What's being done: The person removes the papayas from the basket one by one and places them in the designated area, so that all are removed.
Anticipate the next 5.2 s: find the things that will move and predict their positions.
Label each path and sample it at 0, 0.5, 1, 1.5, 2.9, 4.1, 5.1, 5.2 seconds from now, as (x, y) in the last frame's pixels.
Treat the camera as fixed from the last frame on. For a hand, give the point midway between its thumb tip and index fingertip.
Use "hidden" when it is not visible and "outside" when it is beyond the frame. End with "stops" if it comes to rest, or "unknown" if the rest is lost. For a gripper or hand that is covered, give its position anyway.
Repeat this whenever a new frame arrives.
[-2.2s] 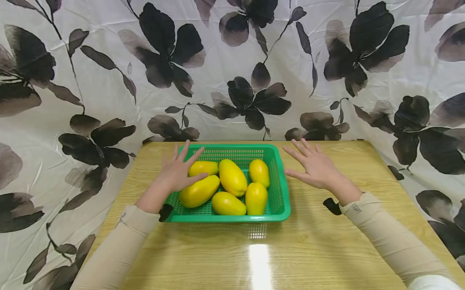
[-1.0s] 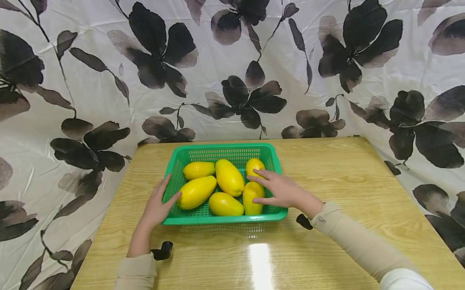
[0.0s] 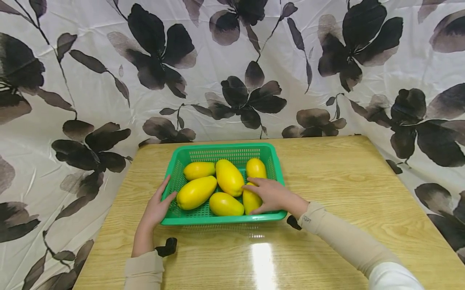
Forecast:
yellow papaya: (252, 199) (252, 199) (252, 200) (252, 199) (266, 185) (298, 169) (302, 170) (301, 172)
right hand: (239, 199) (240, 199) (239, 201) (240, 200) (255, 186) (286, 169) (290, 168) (290, 169)

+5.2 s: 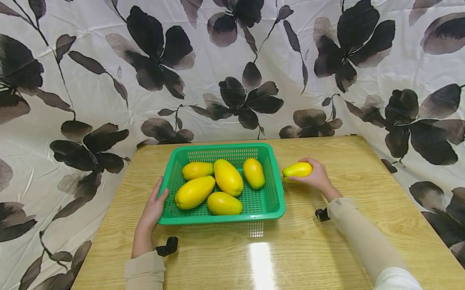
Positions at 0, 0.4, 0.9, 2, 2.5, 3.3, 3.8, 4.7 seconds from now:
right hand: (287, 169) (285, 172) (284, 174) (285, 174) (285, 166) (266, 163) (255, 165) (240, 174)

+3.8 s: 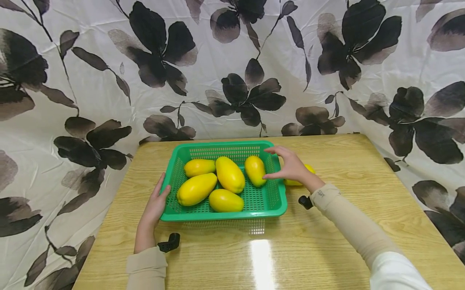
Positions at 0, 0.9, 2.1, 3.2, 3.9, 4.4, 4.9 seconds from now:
yellow papaya: (256, 171) (255, 171) (256, 176) (253, 172) (264, 164) (278, 164) (300, 163)
right hand: (256, 164) (242, 171) (241, 184) (238, 174) (249, 161) (264, 160) (287, 158)

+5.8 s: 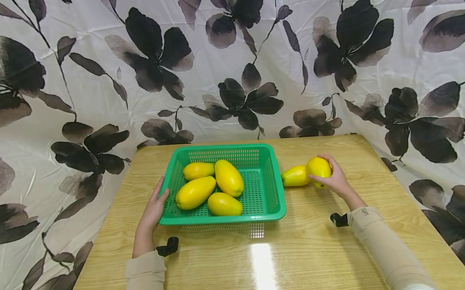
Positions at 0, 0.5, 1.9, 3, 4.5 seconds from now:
yellow papaya: (319, 172) (317, 174) (304, 181) (300, 185) (300, 185)
right hand: (306, 164) (304, 167) (290, 176) (292, 171) (257, 151)

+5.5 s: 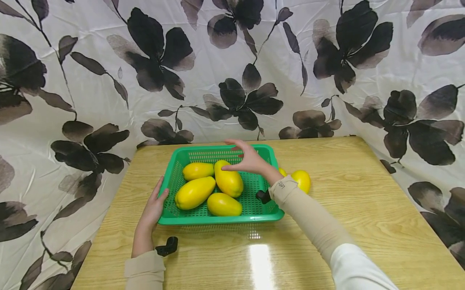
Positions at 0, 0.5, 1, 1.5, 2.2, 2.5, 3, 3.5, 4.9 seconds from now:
large yellow papaya: (228, 179) (228, 179) (228, 178) (228, 178) (229, 179) (229, 177) (229, 168) (237, 162) (285, 166)
right hand: (217, 154) (211, 159) (211, 171) (209, 176) (210, 176) (211, 173) (213, 163) (220, 156) (270, 156)

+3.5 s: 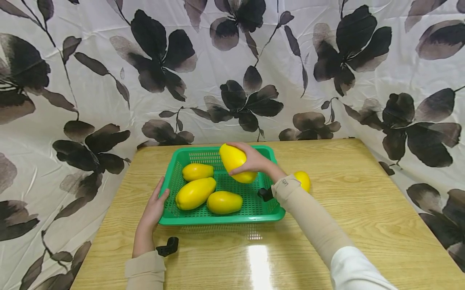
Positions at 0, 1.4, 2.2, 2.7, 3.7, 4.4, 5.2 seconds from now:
large yellow papaya: (238, 163) (286, 166) (316, 174) (320, 180) (321, 187) stops
right hand: (222, 157) (271, 157) (303, 163) (308, 168) (308, 176) (306, 176) (304, 165)

